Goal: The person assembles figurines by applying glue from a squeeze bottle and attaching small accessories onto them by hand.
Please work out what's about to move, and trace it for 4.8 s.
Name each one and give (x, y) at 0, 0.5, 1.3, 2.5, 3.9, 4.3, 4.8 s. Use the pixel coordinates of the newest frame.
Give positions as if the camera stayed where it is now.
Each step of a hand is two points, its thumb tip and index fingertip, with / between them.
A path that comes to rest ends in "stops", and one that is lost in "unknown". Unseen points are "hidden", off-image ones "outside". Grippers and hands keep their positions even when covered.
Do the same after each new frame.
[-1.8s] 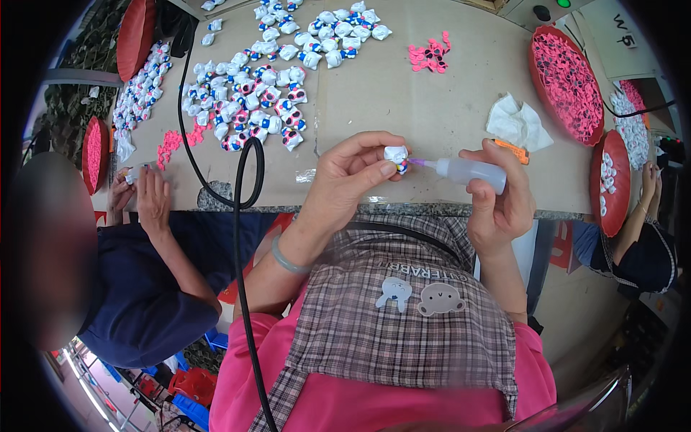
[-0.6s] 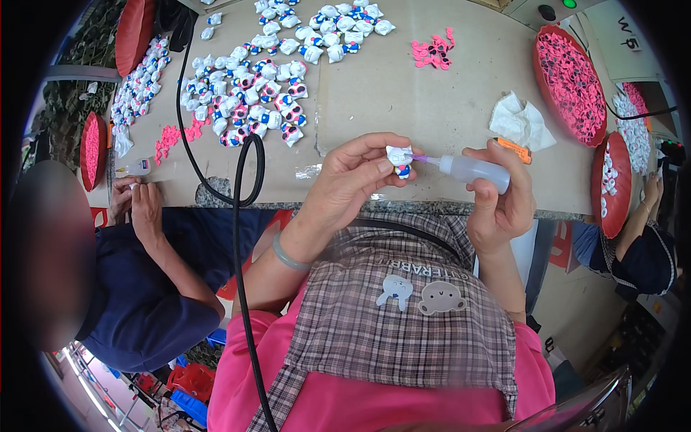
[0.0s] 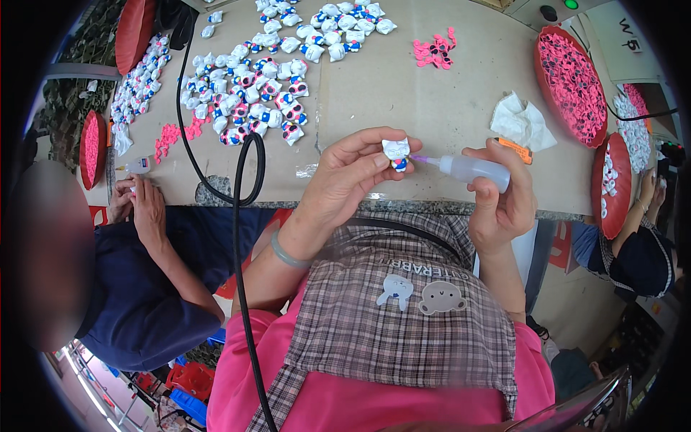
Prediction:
clear glue squeeze bottle with purple nozzle: (474, 171) (497, 133) (466, 73) (483, 131) (449, 169) (446, 186) (443, 188)
white and blue cat figurine: (396, 153) (395, 151) (398, 156) (402, 151) (404, 166) (408, 173) (407, 173)
tiny pink sunglasses: hidden hidden hidden (438, 138) (408, 173) (413, 179) (408, 177)
left hand: (383, 152)/(401, 132) (383, 153)/(401, 131) (389, 155)/(407, 137) (398, 157)/(406, 131) (404, 175)/(415, 152) (407, 184)/(416, 161) (408, 184)/(414, 161)
right hand: (482, 179)/(494, 136) (502, 140)/(510, 118) (459, 76)/(452, 68) (450, 135)/(451, 131) (416, 172)/(432, 165) (417, 181)/(421, 167) (415, 180)/(420, 173)

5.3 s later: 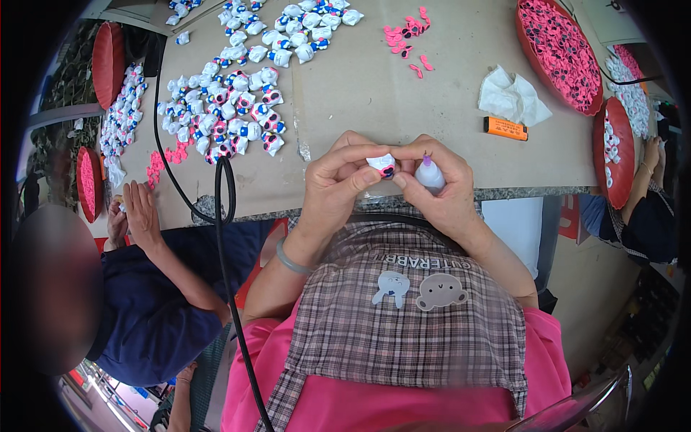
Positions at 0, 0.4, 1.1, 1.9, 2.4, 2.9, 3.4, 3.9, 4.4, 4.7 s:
clear glue squeeze bottle with purple nozzle: (430, 175) (434, 161) (413, 141) (441, 138) (446, 143) (452, 137) (462, 135) (474, 131) (473, 159) (467, 160)
white and blue cat figurine: (381, 165) (390, 165) (362, 149) (221, 113) hidden hidden hidden hidden hidden hidden
white and blue cat figurine: (304, 53) (304, 53) (304, 53) (304, 53) (337, 81) (377, 120) (381, 149) (386, 149) (386, 153) (385, 155)
tiny pink sunglasses: (388, 172) (394, 174) (359, 147) hidden hidden hidden hidden hidden hidden hidden
left hand: (381, 176)/(385, 150) (388, 176)/(394, 155) (347, 149)/(363, 127) (236, 117)/(222, 98) (307, 70)/(311, 48) (357, 122)/(380, 107) (364, 130)/(382, 122) (382, 159)/(389, 132) stops
right hand: (398, 175)/(400, 162) (400, 166)/(404, 161) (382, 144)/(376, 140) (410, 139)/(407, 132) (416, 144)/(414, 136) (448, 132)/(444, 109) (452, 136)/(450, 115) (477, 128)/(478, 95) (473, 163)/(488, 119) (459, 166)/(479, 124)

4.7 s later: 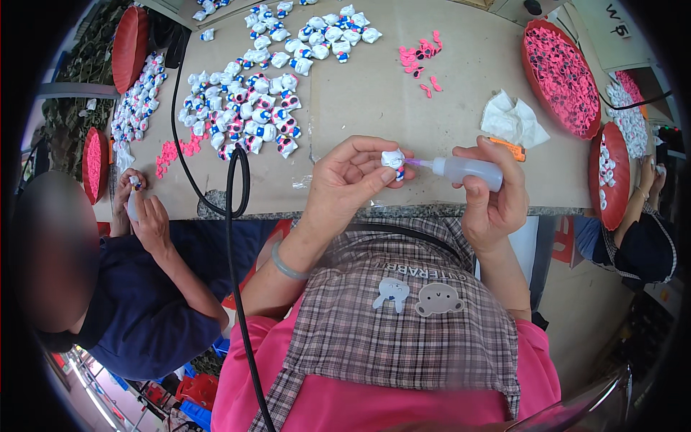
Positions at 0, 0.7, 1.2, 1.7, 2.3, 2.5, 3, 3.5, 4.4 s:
clear glue squeeze bottle with purple nozzle: (468, 172) (464, 173) (459, 172) (455, 171) (460, 171) (462, 170) (456, 171) (487, 128) (449, 91)
left hand: (392, 169)/(396, 145) (391, 167)/(393, 145) (387, 167)/(390, 143) (390, 166)/(396, 145) (383, 163)/(396, 145) (377, 163)/(392, 142) (374, 157)/(392, 135) (372, 159)/(388, 135) (374, 163)/(389, 141)
right hand: (460, 177)/(480, 140) (455, 177)/(478, 144) (448, 178)/(470, 144) (444, 177)/(466, 143) unknown

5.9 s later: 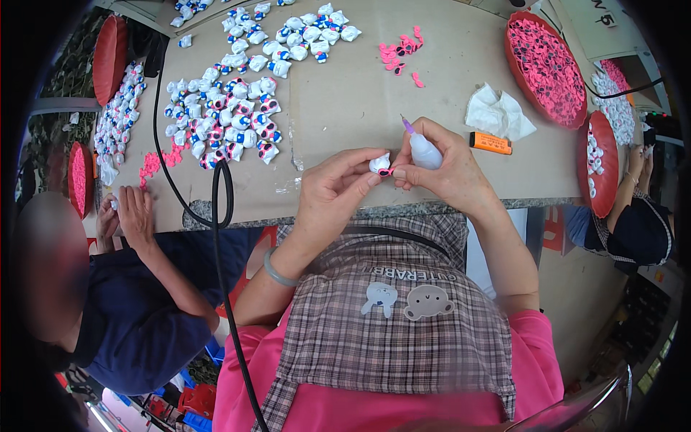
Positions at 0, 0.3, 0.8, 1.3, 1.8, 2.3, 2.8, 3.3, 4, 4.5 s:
clear glue squeeze bottle with purple nozzle: (424, 151) (421, 154) (413, 165) (410, 162) (410, 160) (411, 149) (415, 145) (416, 141) (417, 146) (421, 152)
white and blue cat figurine: (380, 164) (380, 165) (377, 166) (371, 160) (369, 160) (374, 159) (319, 154) (226, 131) hidden hidden
white and blue cat figurine: (320, 50) (320, 50) (320, 50) (320, 50) (320, 50) (320, 50) (320, 50) (320, 50) (344, 97) (362, 135)
tiny pink sunglasses: (385, 172) (384, 171) (383, 173) (378, 167) (377, 167) (349, 166) (318, 165) hidden hidden hidden
left hand: (377, 177)/(381, 151) (380, 176)/(383, 151) (376, 175)/(379, 155) (370, 169)/(369, 147) (368, 170)/(367, 149) (370, 169)/(371, 149) (318, 168)/(324, 145) (229, 141)/(223, 119) (335, 80)/(342, 62) (375, 146)/(368, 128)
right hand: (395, 171)/(405, 154) (394, 169)/(405, 152) (388, 172)/(395, 155) (386, 167)/(389, 155) (383, 164)/(389, 159) (382, 165)/(392, 144) (387, 156)/(392, 139) (390, 152)/(391, 144) (390, 156)/(391, 149) (417, 145)/(415, 127)

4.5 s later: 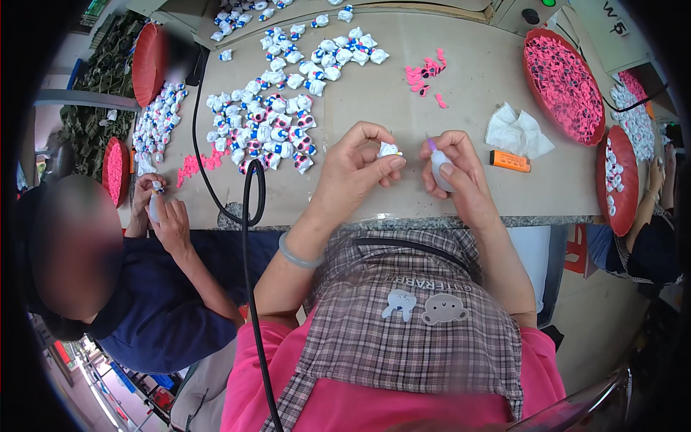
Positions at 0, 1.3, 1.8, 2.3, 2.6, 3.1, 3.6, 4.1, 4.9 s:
clear glue squeeze bottle with purple nozzle: (442, 168) (466, 191) (461, 189) (461, 189) (458, 189) (455, 188) (459, 187) stops
white and blue cat figurine: (389, 152) (398, 179) stops
left hand: (400, 162)/(394, 145) (396, 187)/(398, 163) (398, 189)/(397, 164) (397, 188)/(397, 164) (396, 186)/(394, 161) (398, 186)/(399, 163) (391, 181)/(399, 160) stops
right hand: (438, 162)/(437, 146) (459, 197)/(478, 163) (452, 194)/(473, 163) (452, 195)/(472, 165) (449, 194)/(469, 166) (447, 193)/(465, 164) (451, 191)/(469, 164) stops

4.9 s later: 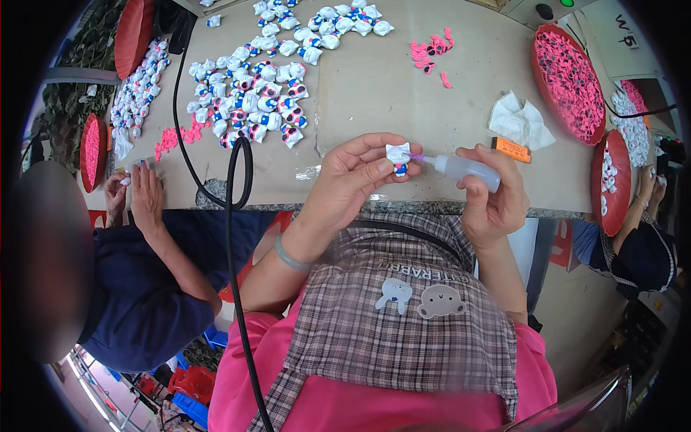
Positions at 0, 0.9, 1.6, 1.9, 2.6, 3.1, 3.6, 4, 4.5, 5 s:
clear glue squeeze bottle with purple nozzle: (468, 171) (462, 168) (489, 102) (462, 86) (469, 136) (452, 152) (445, 159) (439, 162) (429, 169) (428, 171)
tiny pink sunglasses: (446, 80) (446, 80) (446, 80) (445, 77) (426, 142) (414, 163) (410, 166) (403, 162) stops
left hand: (390, 159)/(405, 138) (385, 155)/(399, 134) (386, 154)/(398, 133) (385, 154)/(400, 134) (392, 153)/(401, 130) (402, 166)/(409, 141) (403, 169)/(408, 147) (395, 166)/(401, 144) (394, 166)/(398, 146) (394, 171)/(398, 152)
right hand: (459, 176)/(480, 147) (454, 172)/(472, 145) (468, 101)/(479, 89) (453, 88)/(458, 78) (437, 143)/(437, 140) (421, 164)/(424, 160) (413, 163)/(430, 158) (407, 161)/(422, 149) (407, 166)/(407, 147) (405, 168)/(408, 153)

